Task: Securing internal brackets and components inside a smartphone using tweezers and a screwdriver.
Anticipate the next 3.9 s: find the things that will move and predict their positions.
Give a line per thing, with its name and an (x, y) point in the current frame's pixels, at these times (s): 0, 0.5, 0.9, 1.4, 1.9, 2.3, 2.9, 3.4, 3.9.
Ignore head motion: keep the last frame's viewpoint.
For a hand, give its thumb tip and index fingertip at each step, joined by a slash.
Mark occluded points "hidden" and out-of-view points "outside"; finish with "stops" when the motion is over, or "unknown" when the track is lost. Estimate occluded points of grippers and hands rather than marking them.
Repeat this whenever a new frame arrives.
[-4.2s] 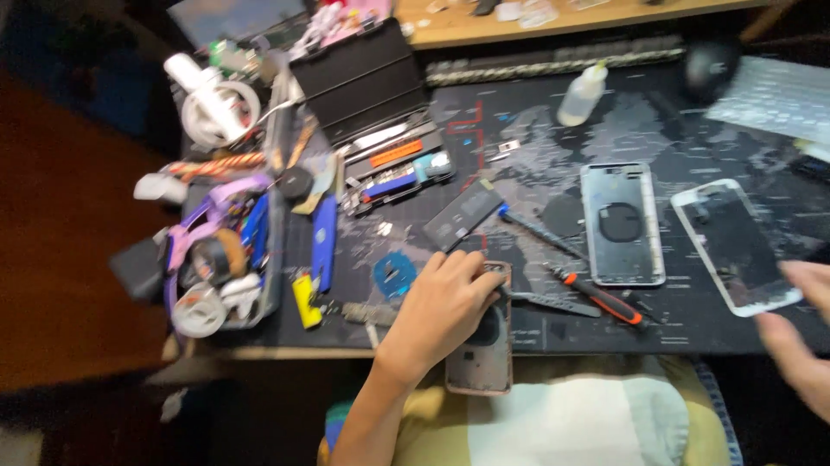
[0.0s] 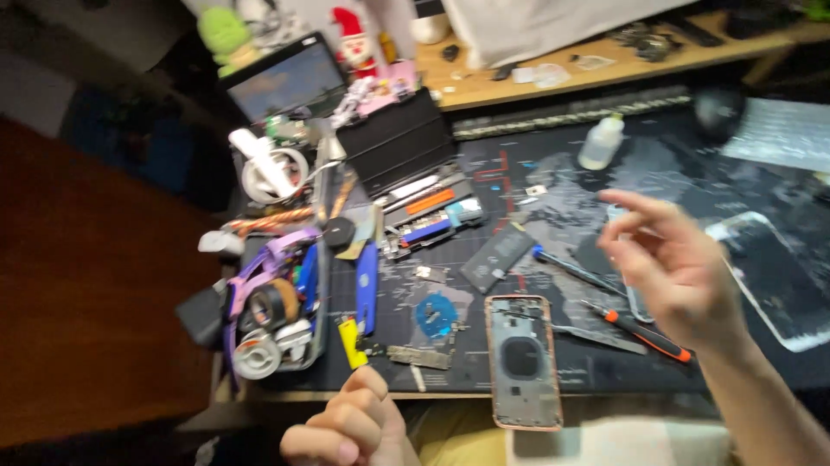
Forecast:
black screwdriver case with cat stickers: (419, 198) (408, 202) (397, 206) (410, 218) (397, 201) (391, 193) (400, 184) stops
metal tweezers: (603, 339) (603, 339) (603, 339) (603, 339) (603, 339) (603, 339) (603, 339) (602, 341) (628, 342)
orange and black screwdriver: (645, 335) (645, 335) (645, 335) (645, 335) (645, 335) (645, 335) (645, 335) (644, 334) (662, 330)
left hand: (340, 447)/(346, 452) outside/(311, 462) (320, 390)/(311, 427) (316, 412)/(322, 443) outside outside outside (468, 436)/(474, 387) (560, 416)/(563, 398)
right hand: (621, 244)/(611, 196) (423, 140)/(408, 77) (439, 162)/(423, 142) (463, 243)/(453, 224) (446, 228)/(435, 209) (433, 219)/(425, 199) (534, 198)/(521, 171) (611, 345)/(610, 334) (635, 343)/(634, 332)

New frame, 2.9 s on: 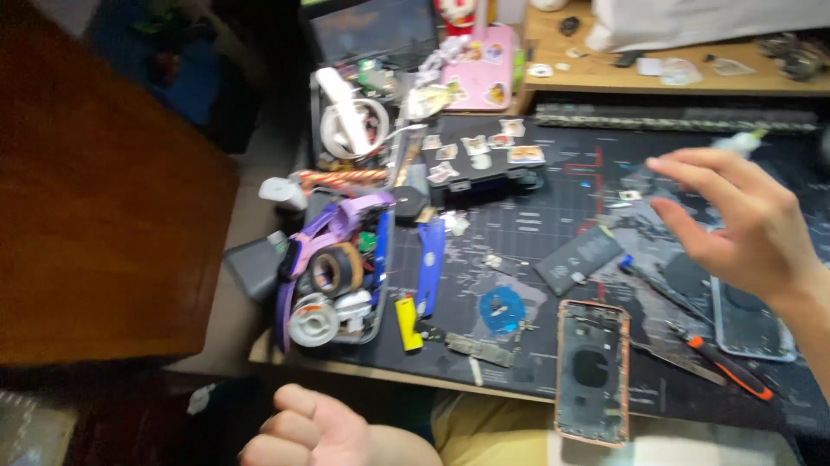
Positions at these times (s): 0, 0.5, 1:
metal tweezers: (681, 364) (677, 361) (708, 366)
orange and black screwdriver: (726, 366) (723, 361) (746, 360)
left hand: (269, 455)/(304, 441) (597, 452)/(585, 396) (629, 430)/(632, 412)
right hand: (655, 201)/(652, 169) (690, 367)/(692, 356) (718, 369)/(721, 358)

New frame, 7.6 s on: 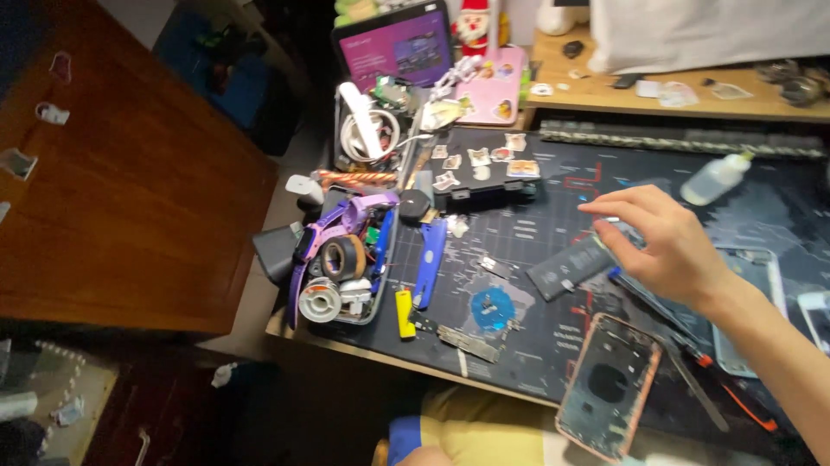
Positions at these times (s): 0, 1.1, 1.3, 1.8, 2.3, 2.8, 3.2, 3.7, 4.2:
small clear plastic bag with white label: hidden (507, 224) (545, 253) (610, 280) (615, 275) (623, 292) (621, 311) (616, 319) (620, 308)
right hand: (599, 229)/(585, 212) (516, 219)/(511, 230) (565, 244)/(552, 252) (638, 287)/(602, 272) (621, 286)/(613, 290) (613, 300)/(615, 291) (619, 317)/(625, 310) (618, 325)/(610, 323) (622, 304)/(617, 314)

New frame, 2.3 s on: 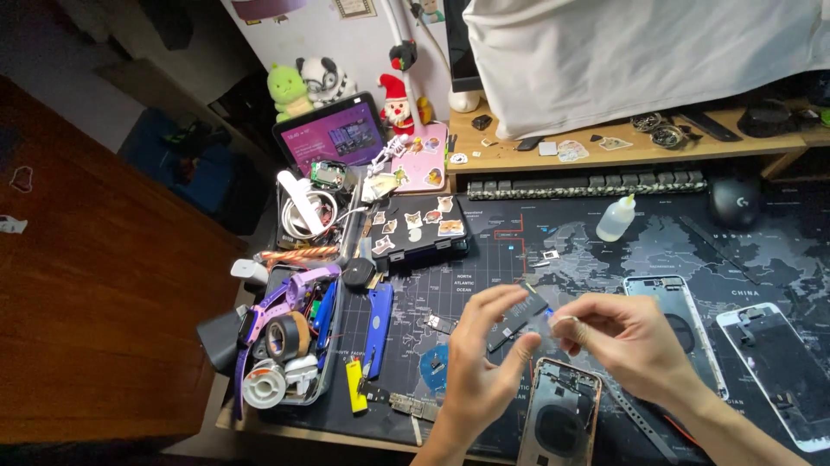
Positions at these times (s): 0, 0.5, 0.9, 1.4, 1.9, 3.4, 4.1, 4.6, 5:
small clear plastic bag with white label: (550, 318) (555, 334) (554, 353) (552, 362) (553, 351) (536, 265) (481, 259) stops
left hand: (540, 334)/(527, 295) (539, 336)/(553, 316) (548, 343)/(547, 346) (552, 349)/(563, 360) (545, 349)/(550, 350) (511, 270)/(515, 266) (455, 253)/(460, 255) (457, 253)/(457, 254) (455, 252)/(459, 261)
right hand: (556, 328)/(551, 333) (551, 343)/(552, 334) (555, 359)/(561, 351) (560, 367)/(553, 366) (555, 346)/(554, 357) (542, 271)/(543, 243) (491, 263)/(477, 233) (487, 260)/(477, 238) (488, 261)/(476, 244)

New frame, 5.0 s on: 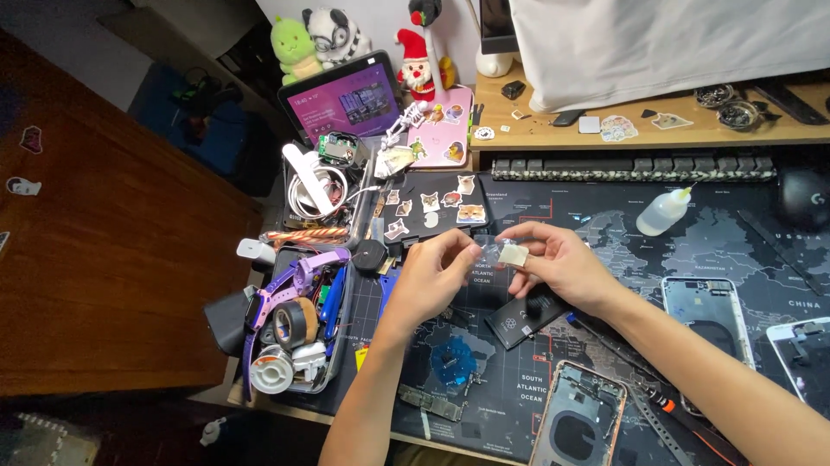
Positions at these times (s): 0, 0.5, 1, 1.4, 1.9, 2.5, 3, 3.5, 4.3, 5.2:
small clear plastic bag with white label: (503, 254) (502, 264) (495, 263) (473, 262) (469, 275) (466, 263) (498, 241) (513, 221) (503, 219) (503, 219)
tiny metal phone part: hidden hidden hidden hidden hidden hidden hidden (533, 287) (522, 320) (486, 359)
left hand: (475, 249)/(479, 258) (498, 274)/(504, 247) (491, 280)/(482, 259) (472, 282)/(457, 258) (461, 294)/(456, 263) (459, 284)/(451, 257) (493, 258)/(482, 235) (513, 235)/(500, 215) (505, 269)/(510, 261) (492, 365)/(485, 359)
right hand: (511, 258)/(498, 237) (508, 264)/(498, 231) (539, 244)/(523, 211) (537, 252)/(518, 235) (517, 273)/(506, 268) (513, 275)/(518, 271) (528, 259)/(515, 259) (533, 279)/(519, 277) (531, 318)/(527, 315) (507, 377)/(494, 359)

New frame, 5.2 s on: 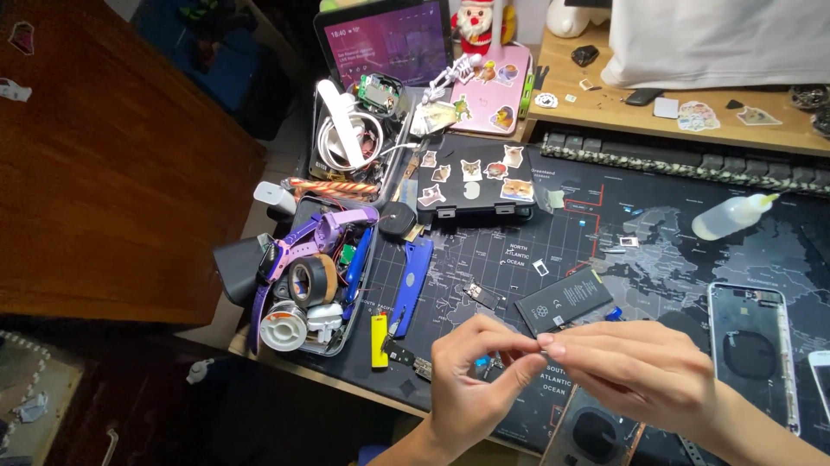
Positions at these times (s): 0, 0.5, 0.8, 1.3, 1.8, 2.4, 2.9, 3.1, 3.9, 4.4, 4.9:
rose-gold phone housing: (594, 434) (594, 434) (594, 434) (594, 434) (594, 434) (598, 431) (603, 427) (606, 426) (596, 417) stops
tiny metal phone part: (541, 347) (537, 351) (533, 353) (532, 357) (565, 312) (576, 263) (574, 262) (574, 261) (559, 269) (547, 261) hidden
left hand: (546, 355)/(539, 347) (535, 350)/(533, 352) (531, 350)/(530, 359) (525, 353)/(527, 361) (532, 364)/(537, 351) (582, 450)/(557, 424) (568, 416)/(559, 418) (556, 403)/(563, 422) (547, 403)/(554, 410) (515, 308)/(504, 300) (489, 263)/(492, 259)
right hand: (561, 369)/(554, 349) (548, 364)/(546, 345) (550, 366)/(540, 350) (541, 371)/(538, 355) (572, 324)/(573, 311) (577, 266)/(579, 258) (575, 266)/(573, 263) (575, 265)/(575, 262) (563, 272)/(564, 270) (553, 263)/(551, 262) (538, 272)/(538, 267)

